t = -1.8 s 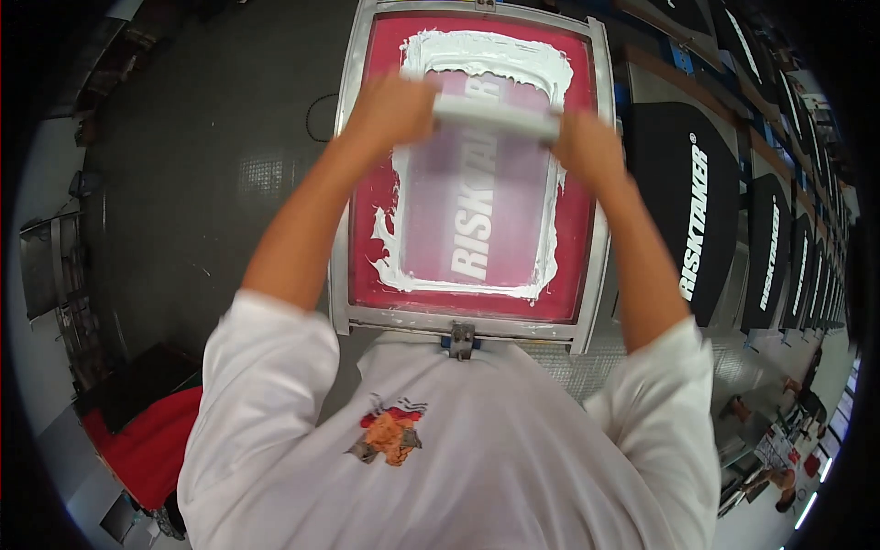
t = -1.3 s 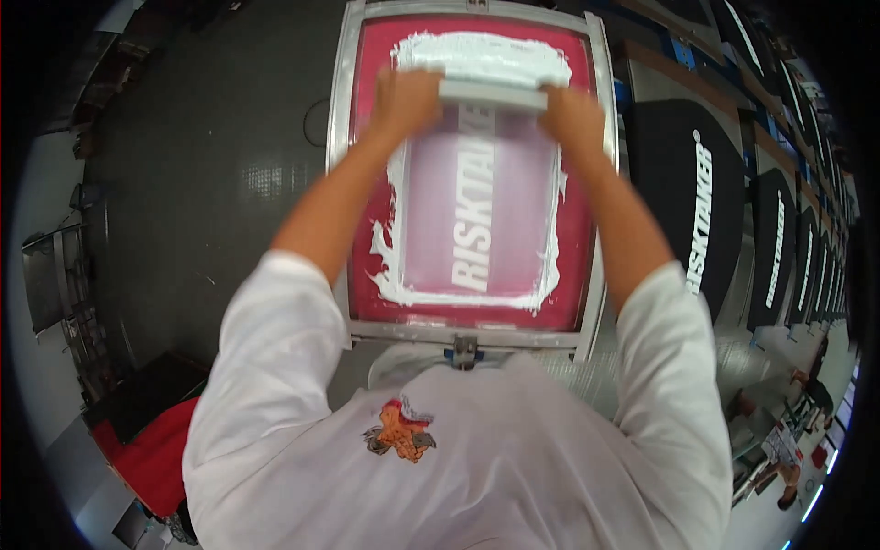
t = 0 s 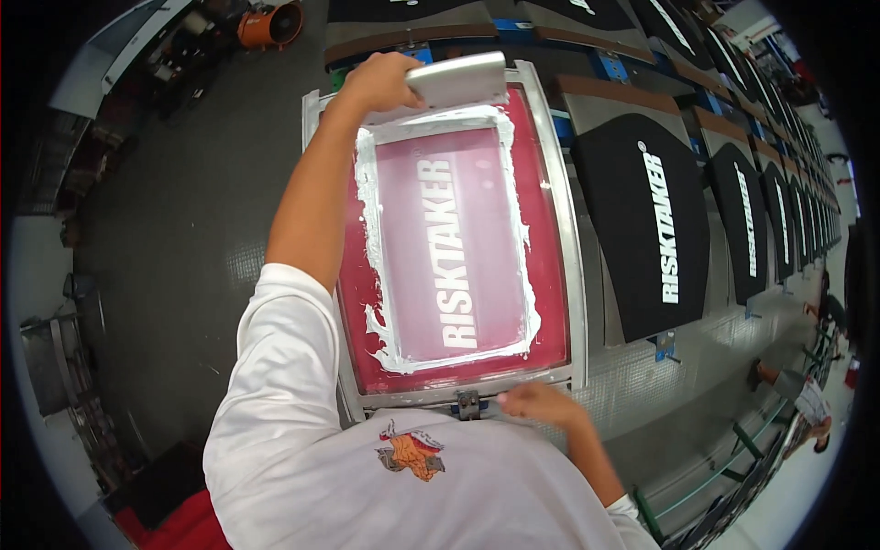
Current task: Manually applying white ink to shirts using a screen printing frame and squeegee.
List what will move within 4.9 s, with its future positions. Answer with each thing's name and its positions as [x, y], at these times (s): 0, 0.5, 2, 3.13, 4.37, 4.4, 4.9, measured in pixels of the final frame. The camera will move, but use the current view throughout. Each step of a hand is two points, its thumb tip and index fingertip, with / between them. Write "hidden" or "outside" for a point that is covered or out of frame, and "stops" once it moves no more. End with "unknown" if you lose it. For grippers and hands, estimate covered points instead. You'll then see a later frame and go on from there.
red screen printing frame with aluminum border: [443, 241] [450, 250] [629, 225] [645, 223] [646, 215] stops
aluminum squeegee with green blade: [447, 82] [456, 247] [575, 239] [666, 205] [651, 150] [648, 142] [656, 242]
left hand: [417, 108]/[423, 79] [431, 250]/[446, 229] [584, 244]/[561, 232] [644, 208]/[657, 195] [621, 171]/[621, 164] [619, 148]/[618, 139] [627, 247]/[629, 243]
right hand: [503, 407]/[507, 407] [462, 403]/[469, 401] [711, 300]/[694, 307] [649, 367]/[648, 365] [676, 175]/[672, 166] [672, 155]/[669, 143] [683, 241]/[679, 239]

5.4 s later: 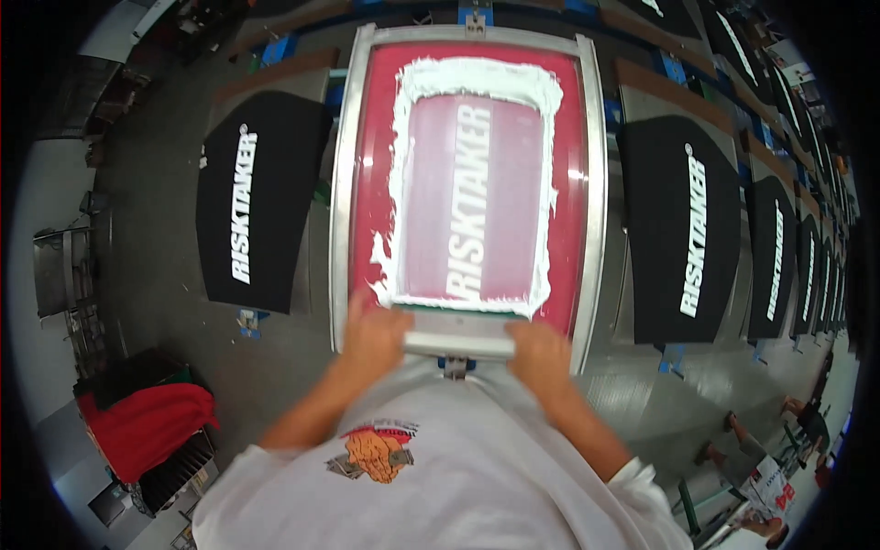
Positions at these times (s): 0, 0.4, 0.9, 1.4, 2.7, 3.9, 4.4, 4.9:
aluminum squeegee with green blade: [458, 334] [476, 99] [490, 79] [489, 77] [488, 76] [484, 59] [474, 260] [424, 206]
left hand: [396, 330]/[409, 319] [418, 110]/[422, 95] [470, 92]/[470, 72] [468, 84]/[467, 69] [467, 84]/[466, 68] [459, 72]/[467, 50] [441, 261]/[457, 249] [420, 227]/[400, 204]
right hand: [522, 347]/[510, 328] [533, 108]/[527, 98] [577, 233]/[582, 223] [516, 378]/[517, 374] [495, 376]/[497, 369] [451, 379]/[459, 373] [450, 359]/[455, 357] [457, 363]/[464, 362]

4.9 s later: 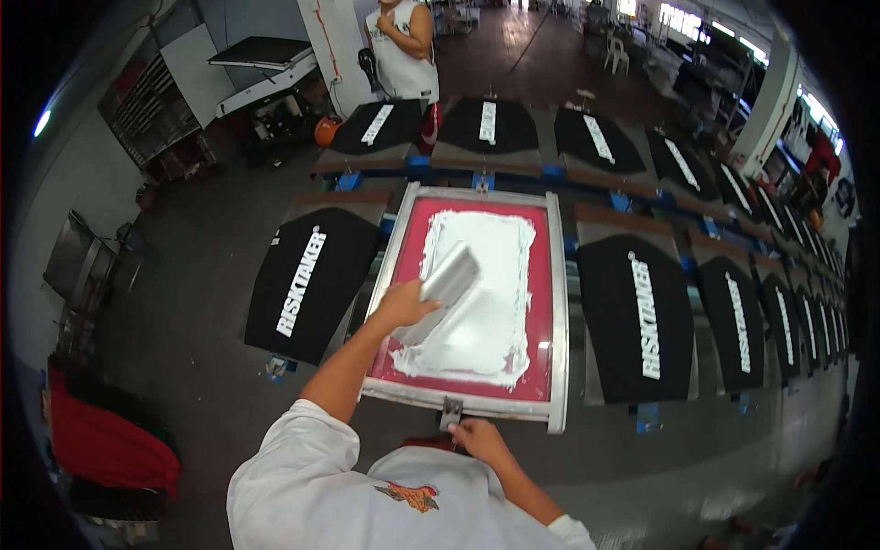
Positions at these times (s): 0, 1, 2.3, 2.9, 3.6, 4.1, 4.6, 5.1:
red screen printing frame with aluminum border: [472, 296] [573, 305] [618, 305] stops
aluminum squeegee with green blade: [440, 293] [518, 300] [590, 300] [616, 300] stops
left hand: [436, 305]/[423, 291] [514, 304]/[506, 301] [592, 307]/[578, 302] [620, 307]/[605, 299] stops
right hand: [452, 428]/[457, 434] [669, 383]/[655, 394] [704, 373]/[708, 368] [771, 486]/[764, 487] [780, 488]/[764, 493] [791, 476]/[774, 480] [786, 483]/[767, 485] [783, 484]/[763, 491]

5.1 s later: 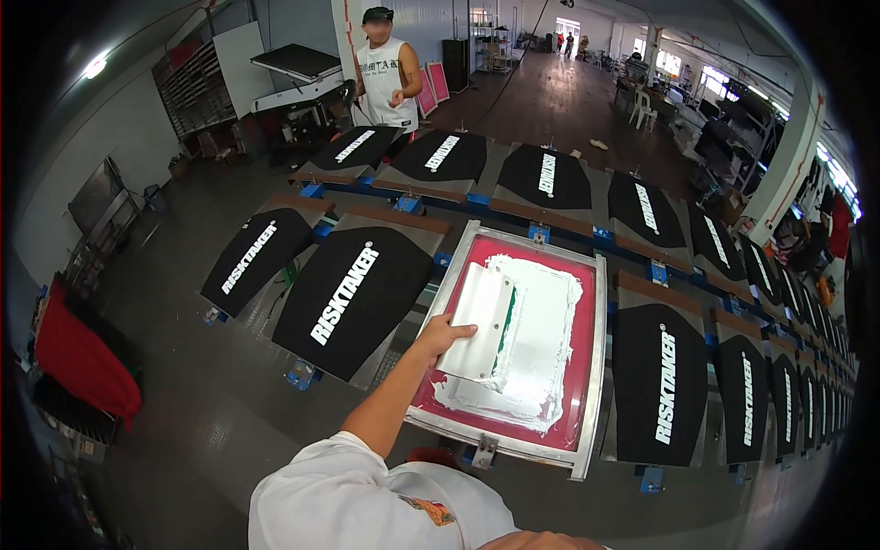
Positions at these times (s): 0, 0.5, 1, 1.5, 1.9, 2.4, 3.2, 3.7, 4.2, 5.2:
red screen printing frame with aluminum border: [517, 338] [515, 338] [516, 339] [515, 339] [515, 339] [515, 338] [515, 340] [513, 345] [505, 351] [508, 362]
aluminum squeegee with green blade: [480, 323] [481, 322] [478, 322] [476, 320] [477, 322] [477, 322] [479, 323] [492, 271] [527, 362] [548, 270]
left hand: [476, 330]/[471, 322] [478, 328]/[473, 321] [477, 328]/[472, 321] [474, 326]/[470, 320] [475, 327]/[470, 321] [475, 327]/[470, 322] [475, 327]/[473, 322] [487, 297]/[482, 282] [517, 340]/[535, 352] [522, 261]/[534, 257]
right hand: outside outside [485, 474]/[493, 469] [479, 460]/[477, 461] [479, 459]/[477, 460] [479, 459]/[477, 461] [477, 460]/[475, 462] [473, 458]/[473, 461] [471, 466]/[472, 468] [469, 481]/[475, 486]

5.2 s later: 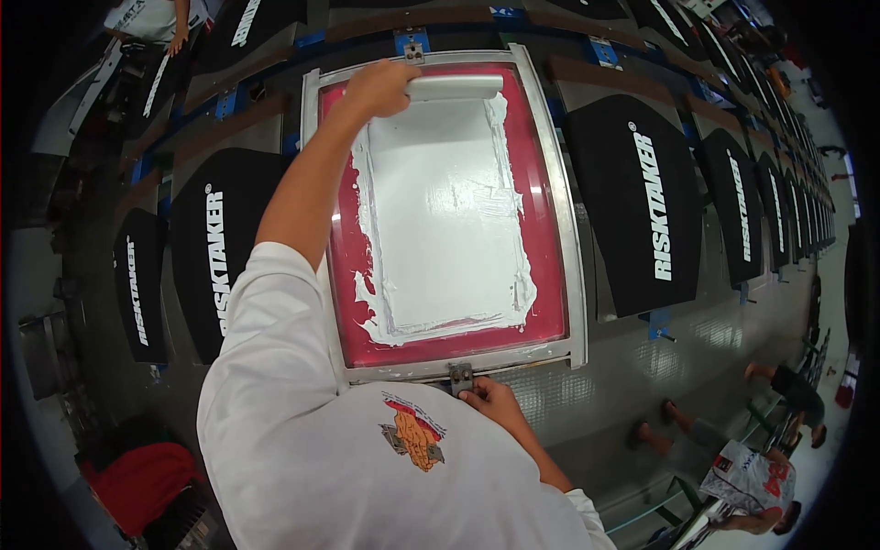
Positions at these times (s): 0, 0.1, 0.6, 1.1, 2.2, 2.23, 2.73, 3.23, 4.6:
red screen printing frame with aluminum border: [443, 216] [442, 212] [445, 193] [440, 181] [432, 187] [433, 187] [436, 208] stops
aluminum squeegee with green blade: [444, 91] [438, 119] [448, 240] [431, 283] [432, 280] [435, 283] [467, 335] [443, 277] [445, 277]
left hand: [399, 94]/[415, 81] [402, 115]/[416, 105] [410, 260]/[423, 231] [391, 310]/[401, 279] [386, 315]/[403, 284] [389, 318]/[407, 287] [424, 337]/[441, 318] [389, 286]/[395, 280] [387, 300]/[394, 281]
right hand: [462, 394]/[470, 392] [461, 393]/[470, 390] [465, 371]/[464, 370] [463, 360]/[462, 361] [463, 369]/[468, 368] [465, 370]/[471, 368] [503, 347]/[508, 309] [509, 271]/[495, 259] [508, 273]/[495, 262]

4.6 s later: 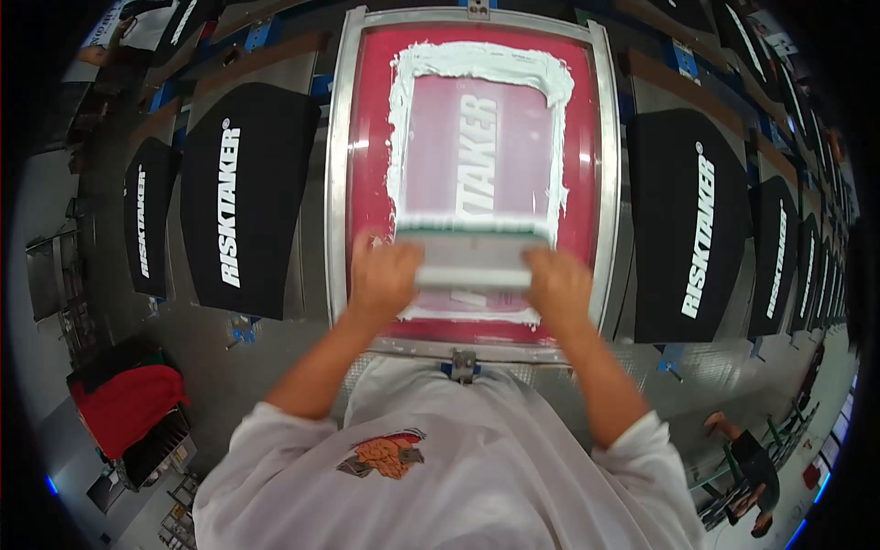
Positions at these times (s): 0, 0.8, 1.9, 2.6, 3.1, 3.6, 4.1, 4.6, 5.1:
red screen printing frame with aluminum border: [476, 179] [476, 183] [476, 179] [662, 222] [668, 211] [659, 213] [666, 212] [675, 222] [675, 222]
aluminum squeegee with green blade: [472, 260] [511, 26] [361, 208] [616, 229] [642, 235] [708, 150] [717, 305] [679, 342] [705, 195]
left hand: [404, 271]/[417, 254] [479, 37]/[488, 15] [355, 214]/[351, 203] [622, 235]/[603, 214] [648, 236]/[630, 221] [693, 141]/[703, 135] [698, 315]/[708, 298] [653, 346]/[661, 339] [675, 193]/[675, 177]
right hand: [538, 270]/[528, 256] [464, 383]/[470, 388] [595, 311]/[613, 303] [721, 336]/[708, 334] [730, 308]/[720, 306] [648, 382]/[644, 380] [652, 363]/[646, 364] [702, 336]/[700, 331] [723, 222]/[723, 209]

